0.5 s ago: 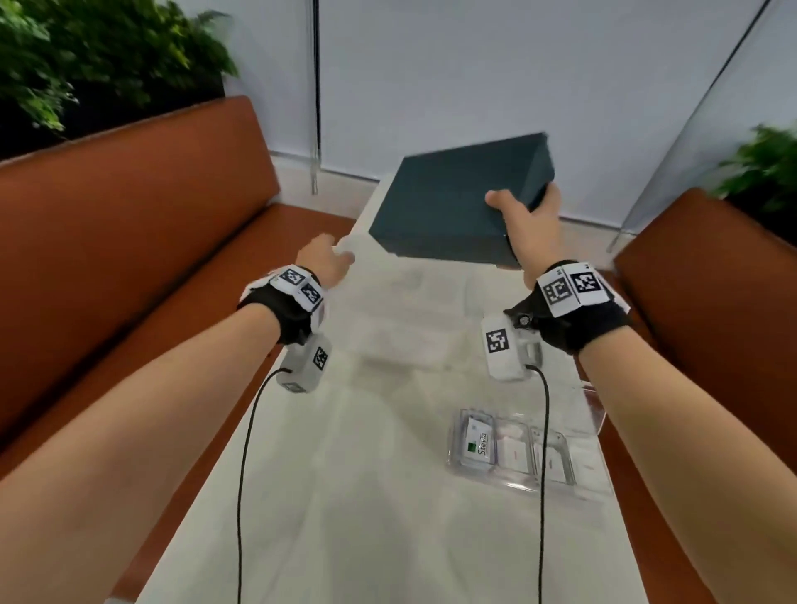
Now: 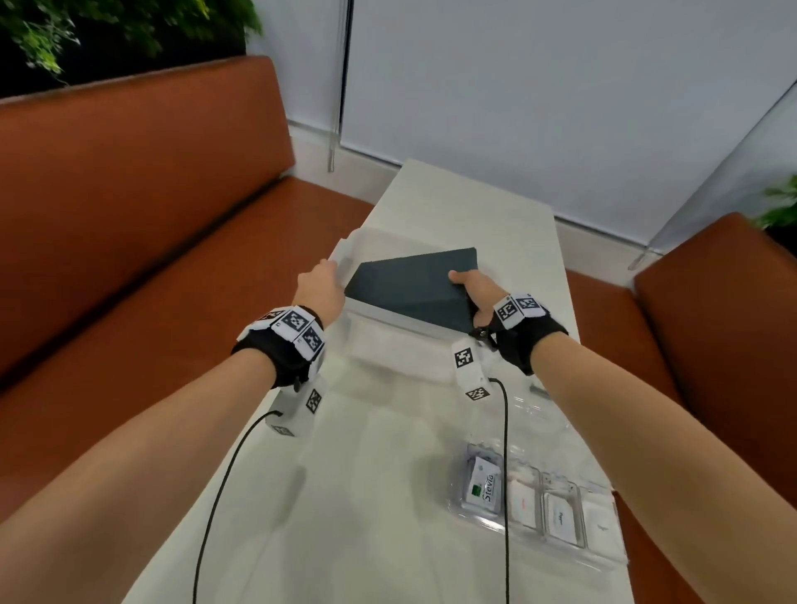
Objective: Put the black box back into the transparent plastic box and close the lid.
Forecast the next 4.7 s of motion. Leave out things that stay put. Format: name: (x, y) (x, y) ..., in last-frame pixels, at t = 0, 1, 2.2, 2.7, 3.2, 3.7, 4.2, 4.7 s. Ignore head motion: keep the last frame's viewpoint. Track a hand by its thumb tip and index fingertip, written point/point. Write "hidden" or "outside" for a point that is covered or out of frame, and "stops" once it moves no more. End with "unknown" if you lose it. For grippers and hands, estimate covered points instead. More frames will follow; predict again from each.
black box: (413, 286) (437, 317) (437, 317) (437, 317) (437, 317) hidden hidden hidden
transparent plastic lid with grey handle: hidden (538, 372) (567, 381) (674, 255) (451, 255) (421, 266) (421, 280) (424, 284)
left hand: (334, 281)/(333, 271) (446, 311)/(448, 302) (504, 338)/(505, 321) (529, 265)/(497, 247) (371, 236)/(357, 235) (341, 262)/(321, 271) (345, 281)/(330, 289) (360, 264)/(337, 248)
right hand: (445, 274)/(452, 284) (600, 356)/(589, 348) (622, 433)/(625, 431) (766, 284)/(769, 265) (528, 284)/(522, 284) (493, 295)/(499, 299) (492, 311)/(505, 321) (508, 313)/(519, 301)

